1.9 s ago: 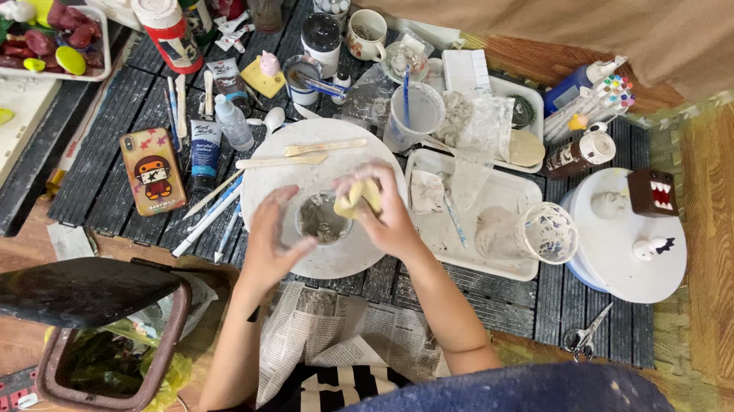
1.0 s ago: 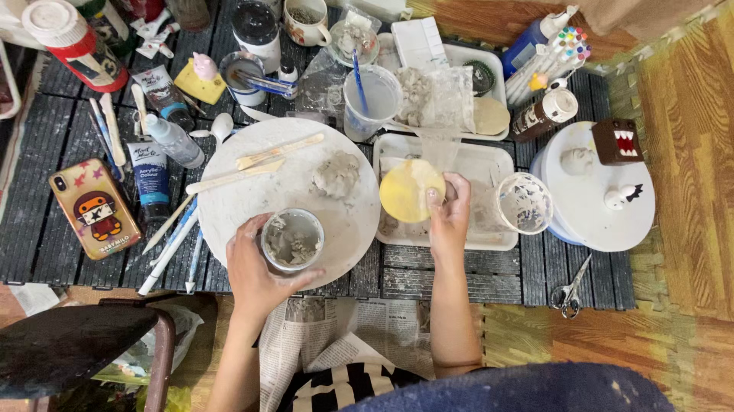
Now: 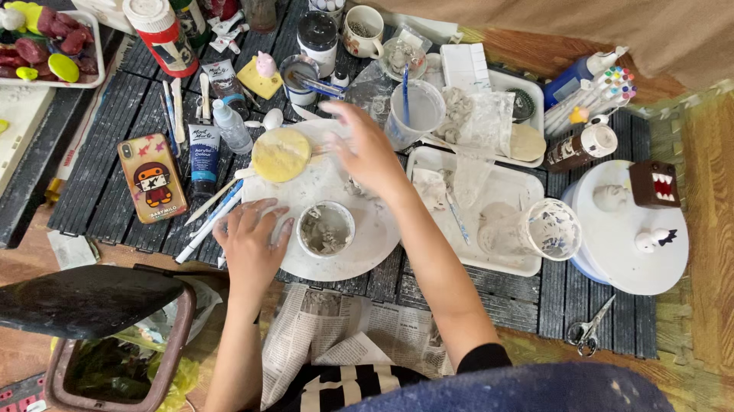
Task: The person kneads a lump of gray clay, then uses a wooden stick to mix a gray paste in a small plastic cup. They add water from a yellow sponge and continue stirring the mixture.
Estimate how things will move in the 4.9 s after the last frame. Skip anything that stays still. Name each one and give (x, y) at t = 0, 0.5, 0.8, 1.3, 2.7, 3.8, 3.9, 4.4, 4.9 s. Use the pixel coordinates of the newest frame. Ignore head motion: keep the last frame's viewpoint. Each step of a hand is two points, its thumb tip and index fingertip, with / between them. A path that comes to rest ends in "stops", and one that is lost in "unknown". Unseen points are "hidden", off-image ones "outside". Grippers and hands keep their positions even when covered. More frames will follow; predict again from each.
lump of gray clay: (358, 184) (367, 176) (394, 170) (378, 235) (385, 198) (379, 184) stops
small plastic cup of gray paste: (326, 229) (326, 229) (326, 229) (326, 229) (326, 229) (326, 237) (331, 239) (339, 245) (336, 244)
wooden sculpting stick: (322, 150) (322, 150) (322, 150) (322, 150) (322, 150) (417, 217) (403, 254) (374, 277) (371, 275)
left hand: (288, 223)/(283, 214) (266, 212)/(270, 196) (317, 216)/(317, 198) (400, 251)/(373, 213) (314, 239)/(286, 194) (342, 263)/(299, 201) (348, 264)/(306, 202) (355, 263)/(312, 208) (357, 264)/(311, 211)
right hand: (331, 143)/(330, 111) (351, 178)/(361, 165) (382, 166)/(388, 161) (453, 280)/(402, 249) (379, 169)/(383, 170) (455, 200)/(445, 184) (425, 231)/(415, 217) (383, 263)/(373, 260) (386, 265)/(377, 264)

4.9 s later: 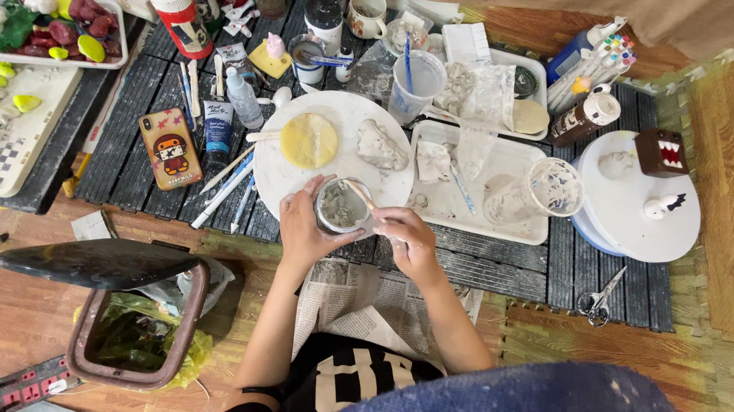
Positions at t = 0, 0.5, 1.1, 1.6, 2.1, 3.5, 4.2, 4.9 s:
wooden sculpting stick: (373, 207) (370, 200) (377, 206) (369, 200) (367, 192) (361, 182) (347, 187) (350, 198)
left hand: (362, 234)/(319, 180) (361, 235)/(323, 177) (363, 232)/(326, 177) (357, 233)/(326, 177) (356, 236)/(332, 179) (352, 237)/(334, 177) stops
right hand: (390, 229)/(381, 228) (393, 205)/(381, 202) (389, 217)/(386, 216) (395, 210)/(386, 207) (415, 189)/(395, 195) (414, 165)/(393, 173) (384, 147)/(365, 162) (372, 182)/(363, 199)

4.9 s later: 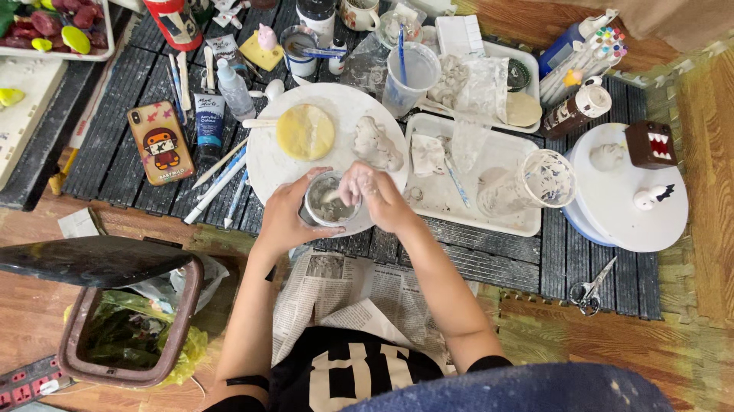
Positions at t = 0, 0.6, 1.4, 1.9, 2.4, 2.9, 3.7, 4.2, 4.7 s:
wooden sculpting stick: (343, 191) (356, 204) (363, 200) (352, 226) (358, 209) (360, 202) (372, 189) (374, 201) (372, 211)
left hand: (342, 233)/(326, 170) (345, 232)/(327, 173) (345, 231)/(324, 173) (341, 225)/(322, 172) (342, 227)/(320, 173) (344, 230)/(321, 170) (349, 230)/(324, 176) (355, 228)/(322, 175) (356, 229)/(321, 177)
right hand: (365, 175)/(356, 193) (394, 179)/(382, 199) (389, 193)/(367, 198) (347, 239)/(350, 237) (373, 215)/(367, 216) (382, 191)/(362, 198) (400, 177)/(391, 185) (381, 180)/(377, 201) (390, 193)/(372, 213)

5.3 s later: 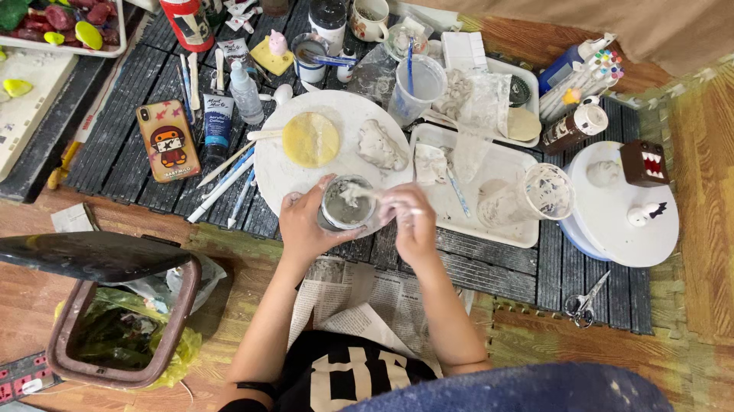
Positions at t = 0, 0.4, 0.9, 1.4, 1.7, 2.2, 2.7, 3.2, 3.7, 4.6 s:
wooden sculpting stick: (384, 200) (382, 203) (374, 212) (387, 198) (377, 186) (365, 197) (391, 202) (394, 199) (377, 203) (377, 203)
right hand: (398, 204)/(382, 199) (410, 216)/(390, 216) (395, 224)/(382, 223) (386, 203)/(389, 194) (379, 186)/(378, 177) (364, 200)/(359, 192) (403, 202)/(397, 206) (409, 194)/(398, 202) (384, 201)/(373, 199) (384, 198)/(373, 202)

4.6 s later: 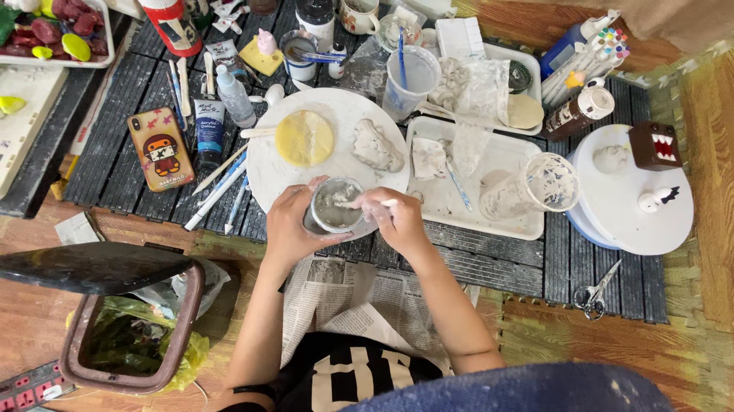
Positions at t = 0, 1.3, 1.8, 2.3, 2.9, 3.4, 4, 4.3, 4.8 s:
wooden sculpting stick: (366, 204) (357, 216) (375, 197) (356, 197) (364, 191) (374, 195) (384, 206) (359, 204) (379, 199)
right hand: (372, 199)/(362, 203) (358, 213)/(351, 217) (381, 192)/(368, 193) (363, 194)/(353, 191) (373, 187)/(357, 188) (378, 192)/(366, 194) (390, 200)/(382, 210) (348, 195)/(345, 198) (384, 194)/(378, 197)

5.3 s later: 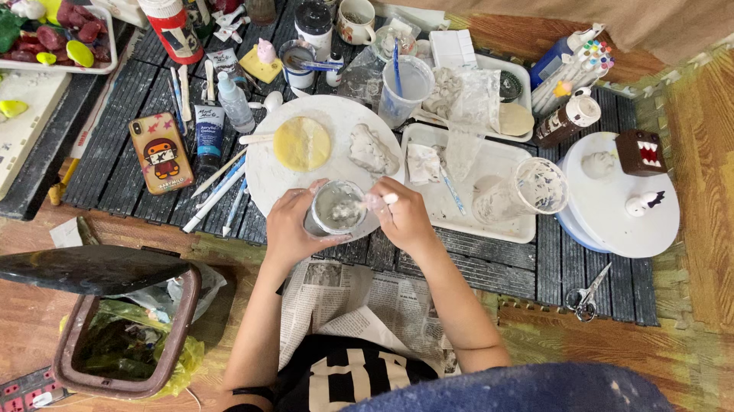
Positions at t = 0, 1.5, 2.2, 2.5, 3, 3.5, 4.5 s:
wooden sculpting stick: (370, 203) (377, 197) (381, 218) (369, 199) (368, 231) (393, 203) (384, 211)
right hand: (374, 196)/(373, 201) (380, 192)/(374, 191) (387, 218)/(380, 215) (367, 202)/(364, 194) (373, 231)/(365, 231) (411, 194)/(399, 197) (376, 214)/(388, 207)

